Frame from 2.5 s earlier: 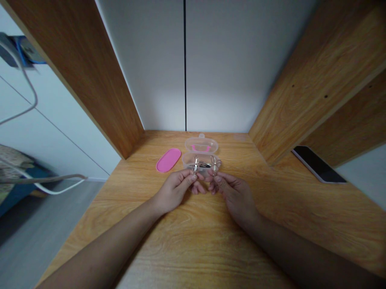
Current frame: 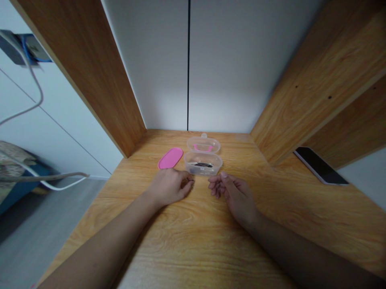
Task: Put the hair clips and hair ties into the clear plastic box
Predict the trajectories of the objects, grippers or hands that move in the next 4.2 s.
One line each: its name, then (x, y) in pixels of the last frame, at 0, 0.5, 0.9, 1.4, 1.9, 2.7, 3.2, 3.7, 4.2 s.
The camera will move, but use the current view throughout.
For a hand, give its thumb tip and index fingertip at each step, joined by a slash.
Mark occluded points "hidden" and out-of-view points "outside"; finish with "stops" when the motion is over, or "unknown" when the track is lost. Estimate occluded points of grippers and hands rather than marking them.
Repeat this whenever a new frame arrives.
small black hair tie: hidden (202, 185) (204, 185) (203, 185) (204, 183) (205, 167) (205, 167) (204, 181) (204, 183)
left hand: (191, 182)/(190, 183) (200, 188)/(200, 189) (203, 188)/(203, 189) (201, 187)/(200, 189) (201, 184)/(200, 186) (194, 167)/(193, 169) (195, 168)/(193, 170) (201, 182)/(202, 184) (202, 186)/(202, 188)
right hand: (222, 173)/(210, 184) (202, 190)/(202, 186) (204, 188)/(206, 187) (205, 187)/(205, 187) (205, 186)/(207, 189) (219, 171)/(218, 176) (219, 172)/(218, 175) (207, 184)/(208, 187) (205, 187)/(208, 189)

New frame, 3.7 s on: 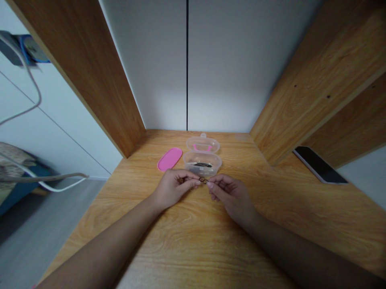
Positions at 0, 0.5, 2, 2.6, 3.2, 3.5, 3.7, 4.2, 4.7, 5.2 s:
pink oval tray: (170, 159) (170, 159) (170, 159) (170, 159) (170, 159) (170, 159) (170, 159) (170, 157) (173, 147) (200, 158)
small black hair tie: (203, 181) (204, 183) (196, 170) (200, 183) (200, 190) stops
left hand: (200, 182)/(201, 184) (201, 186)/(201, 188) (195, 172)/(194, 174) (197, 185)/(196, 187) (196, 187)/(198, 191) (181, 165)/(182, 166) (172, 160)/(166, 149) (171, 163)/(158, 148) (175, 158)/(162, 143) (191, 172)/(198, 159)

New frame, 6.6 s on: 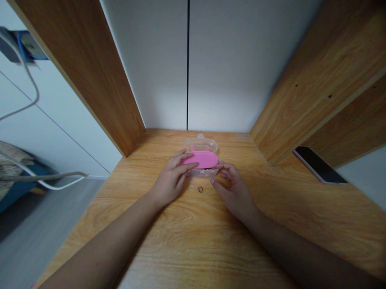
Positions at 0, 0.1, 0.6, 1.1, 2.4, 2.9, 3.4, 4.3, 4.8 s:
left hand: (186, 171)/(200, 165) (187, 172)/(201, 166) (190, 174)/(202, 166) (189, 173)/(202, 164) (190, 173)/(195, 155) (178, 172)/(182, 171) (179, 175)/(184, 179) (184, 181)/(193, 183) (184, 181)/(192, 183)
right hand: (212, 178)/(216, 169) (212, 178)/(218, 166) (213, 180)/(216, 164) (212, 182)/(213, 161) (220, 177)/(219, 171) (208, 193)/(200, 188) (206, 195)/(201, 193) stops

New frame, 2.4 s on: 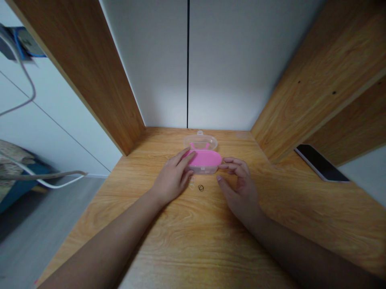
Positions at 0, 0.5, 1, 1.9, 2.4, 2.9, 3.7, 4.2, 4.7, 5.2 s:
left hand: (190, 171)/(195, 153) (179, 170)/(182, 170) (179, 174)/(185, 177) (184, 179)/(194, 181) (185, 179)/(193, 182) (184, 180)/(188, 184) (181, 176)/(185, 179) (181, 175)/(185, 175) (185, 182)/(192, 185) (186, 183)/(190, 187)
right hand: (221, 175)/(220, 169) (208, 191)/(201, 187) (207, 193)/(202, 192) stops

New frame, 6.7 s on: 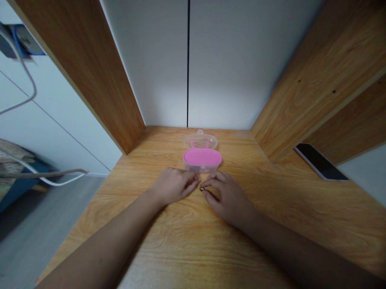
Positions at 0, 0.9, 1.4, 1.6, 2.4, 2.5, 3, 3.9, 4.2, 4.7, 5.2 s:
small pale hair ties: (199, 181) (198, 183) (198, 183) (199, 184) (197, 178) (197, 179) (203, 184) (203, 183) (203, 182) (198, 166) (199, 168)
left hand: (196, 183)/(193, 183) (196, 185)/(193, 184) (193, 186)/(193, 187) (195, 188)/(195, 188) (195, 181)/(195, 180) (195, 181)/(193, 180) (200, 186)/(198, 185) (200, 187)/(197, 186) (200, 186)/(196, 186) (195, 168)/(193, 172) (196, 169)/(195, 172)
right hand: (207, 191)/(202, 188) (207, 191)/(202, 188) (207, 190)/(203, 184) (207, 190)/(203, 183) (206, 190)/(203, 183) (206, 190)/(203, 183) (207, 187)/(204, 188) (208, 185)/(206, 186) (208, 187)/(206, 188) (216, 171)/(216, 176) (216, 170)/(216, 175)

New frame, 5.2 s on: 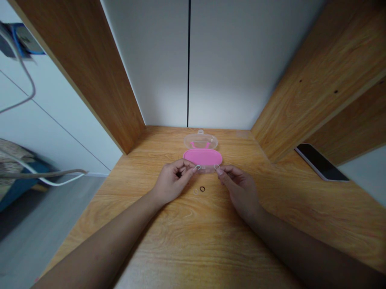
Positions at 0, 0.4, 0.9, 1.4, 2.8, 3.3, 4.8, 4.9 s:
small pale hair ties: (200, 168) (206, 176) (206, 178) (206, 179) (208, 183) (206, 185) (189, 157) (187, 157)
left hand: (196, 169)/(195, 172) (201, 179)/(199, 180) (203, 182)/(201, 183) (204, 183)/(203, 185) (206, 188)/(207, 187) (204, 190)/(203, 189) (187, 161)/(187, 163) (187, 160)/(186, 163)
right hand: (217, 171)/(217, 176) (209, 180)/(207, 183) (208, 182)/(206, 186) (209, 181)/(206, 186) (208, 183)/(210, 194) (207, 185)/(204, 184) (209, 182)/(207, 186) (209, 182)/(208, 186)

